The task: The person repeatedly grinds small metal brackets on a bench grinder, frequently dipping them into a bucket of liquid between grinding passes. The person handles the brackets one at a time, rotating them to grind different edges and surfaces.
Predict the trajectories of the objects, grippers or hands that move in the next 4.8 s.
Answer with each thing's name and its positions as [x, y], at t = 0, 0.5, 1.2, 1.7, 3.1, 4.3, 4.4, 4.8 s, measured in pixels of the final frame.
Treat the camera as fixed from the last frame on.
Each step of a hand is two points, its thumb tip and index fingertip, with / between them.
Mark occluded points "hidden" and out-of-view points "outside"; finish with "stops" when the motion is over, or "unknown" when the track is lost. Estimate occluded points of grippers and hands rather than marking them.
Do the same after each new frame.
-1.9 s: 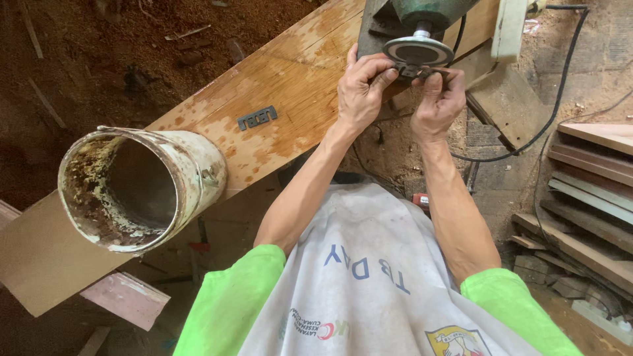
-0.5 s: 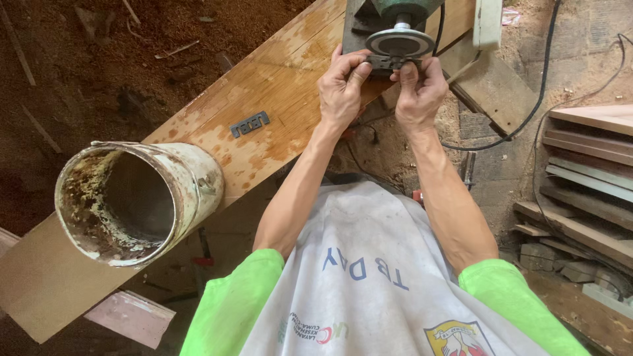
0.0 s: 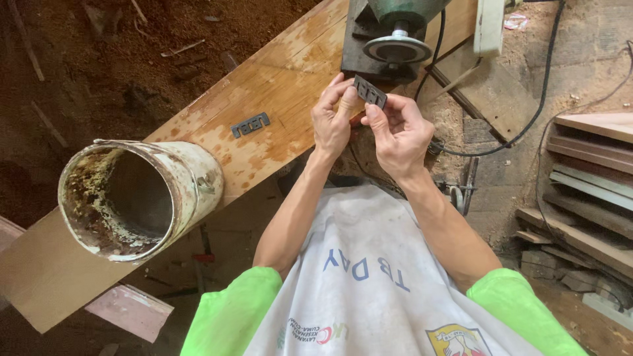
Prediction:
small slotted metal bracket: [370, 92] [382, 95] [400, 95] [398, 91] [402, 65] [390, 93] [391, 93] [423, 101]
left hand: [353, 92]/[356, 83] [366, 98]/[369, 91] [374, 99]/[374, 90] [375, 93]/[373, 87] [382, 67]/[379, 59] [375, 95]/[375, 89] [377, 96]/[376, 90] [405, 100]/[405, 93]
right hand: [372, 109]/[379, 100] [383, 111]/[390, 102] [420, 103]/[415, 99] [418, 98]/[414, 96] [422, 70]/[417, 72] [392, 108]/[402, 98] [394, 109]/[403, 98] [426, 119]/[436, 109]

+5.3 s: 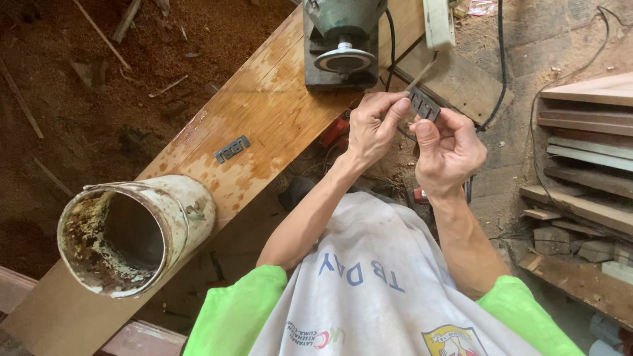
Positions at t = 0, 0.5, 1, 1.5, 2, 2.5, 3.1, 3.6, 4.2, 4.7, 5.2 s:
small slotted metal bracket: [423, 104] [353, 102] [232, 117] [215, 122] [264, 119] [316, 89] [309, 82] [311, 78] [312, 78] [312, 77] [318, 75]
left hand: [406, 103]/[405, 94] [341, 102]/[341, 91] [228, 120]/[226, 111] [214, 126]/[214, 116] [253, 118]/[257, 105] [295, 91]/[299, 82] [289, 83]/[295, 77] [292, 80]/[297, 71] [291, 81]/[297, 70] [292, 81]/[297, 72] [300, 80]/[303, 70]
right hand: [423, 124]/[433, 112] [350, 126]/[362, 111] [232, 142]/[239, 123] [213, 148]/[218, 128] [271, 135]/[272, 126] [331, 92]/[330, 86] [326, 80]/[328, 81] [329, 78]/[329, 81] [330, 76]/[329, 81] stops

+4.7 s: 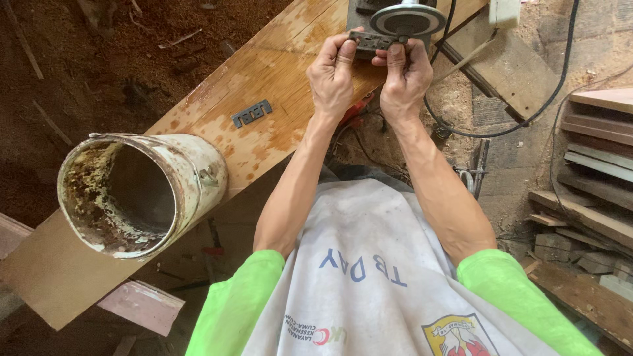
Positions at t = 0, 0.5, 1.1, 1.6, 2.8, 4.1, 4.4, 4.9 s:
small slotted metal bracket: [374, 42] [379, 41] [390, 90] [393, 93] [364, 73] [358, 38] stops
left hand: [351, 43]/[357, 33] [358, 44]/[361, 33] [372, 90]/[375, 79] [378, 92]/[379, 80] [340, 75]/[342, 68] [336, 37]/[340, 30] [334, 37]/[340, 32] [335, 38]/[341, 36]
right hand: [395, 44]/[391, 50] [399, 44]/[393, 48] [395, 112]/[402, 96] [396, 115]/[403, 102] [385, 78]/[384, 74] [377, 40]/[374, 44] stops

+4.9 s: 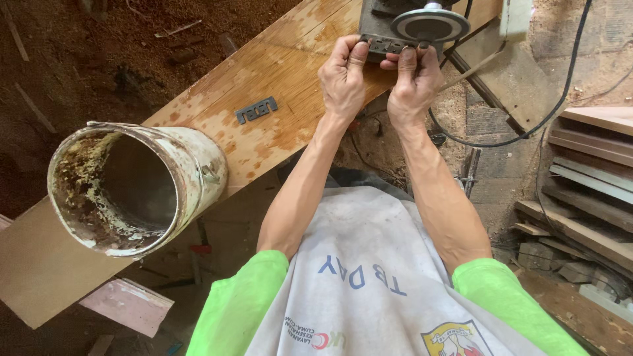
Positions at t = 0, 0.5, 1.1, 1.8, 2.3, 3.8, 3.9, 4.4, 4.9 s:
small slotted metal bracket: [387, 44] [389, 70] [407, 96] [409, 93] [391, 101] [386, 104] [393, 99] [407, 92] [422, 55]
left hand: [363, 44]/[368, 41] [365, 69]/[363, 57] [391, 92]/[392, 83] [393, 90]/[394, 81] [347, 97]/[362, 99] [367, 106]/[366, 92] [374, 101]/[373, 88] [382, 93]/[382, 85] [397, 59]/[394, 51]
right hand: [409, 48]/[402, 53] [412, 83]/[406, 79] [409, 116]/[416, 105] [411, 114]/[419, 103] [418, 100]/[420, 93] [396, 122]/[405, 113] [404, 118]/[414, 108] [430, 103]/[430, 94] [450, 58]/[447, 53]

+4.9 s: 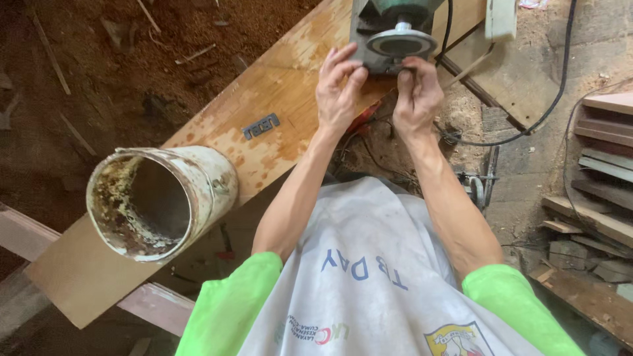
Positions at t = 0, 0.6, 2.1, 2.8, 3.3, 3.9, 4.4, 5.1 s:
small slotted metal bracket: [385, 67] [395, 64] [407, 66] [401, 64] [397, 63] [395, 63] [392, 62] [389, 62]
left hand: [364, 73]/[361, 65] [376, 66]/[374, 59] [385, 70]/[383, 63] [383, 70]/[380, 64] [380, 68]/[377, 63] [376, 67]/[376, 64] stops
right hand: [407, 69]/[407, 64] [416, 70]/[412, 64] [426, 68]/[418, 68] [423, 67]/[416, 69] [420, 65]/[415, 68] [416, 65]/[412, 66] [412, 64]/[411, 65] [409, 63]/[409, 66]

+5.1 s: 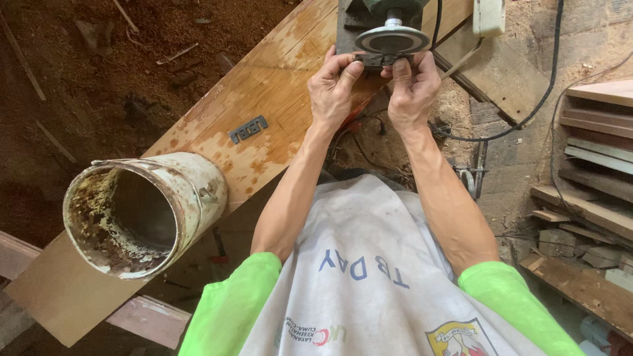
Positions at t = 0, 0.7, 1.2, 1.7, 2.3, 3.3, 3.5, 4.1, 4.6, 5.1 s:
small slotted metal bracket: [378, 60] [376, 60] [376, 60] [376, 59] [312, 116] [296, 112] stops
small slotted metal bracket: [248, 129] [248, 129] [248, 129] [248, 129] [248, 129] [297, 141] [308, 137] [323, 130] [339, 136] [357, 132]
left hand: [361, 64]/[361, 62] [359, 63]/[360, 60] [358, 63]/[359, 60] [357, 63]/[358, 59] [285, 141]/[280, 136] [286, 148]/[283, 147] [286, 143]/[286, 135] [322, 138]/[321, 130] [335, 142]/[333, 135] [350, 145]/[352, 133]
right hand: [398, 61]/[399, 64] [394, 61]/[396, 62] [393, 59]/[395, 62] [391, 58]/[395, 64] [324, 112]/[324, 119] [306, 141]/[304, 136] [326, 133]/[320, 134] [335, 154]/[335, 138] [352, 138]/[353, 123] [354, 145]/[363, 126]

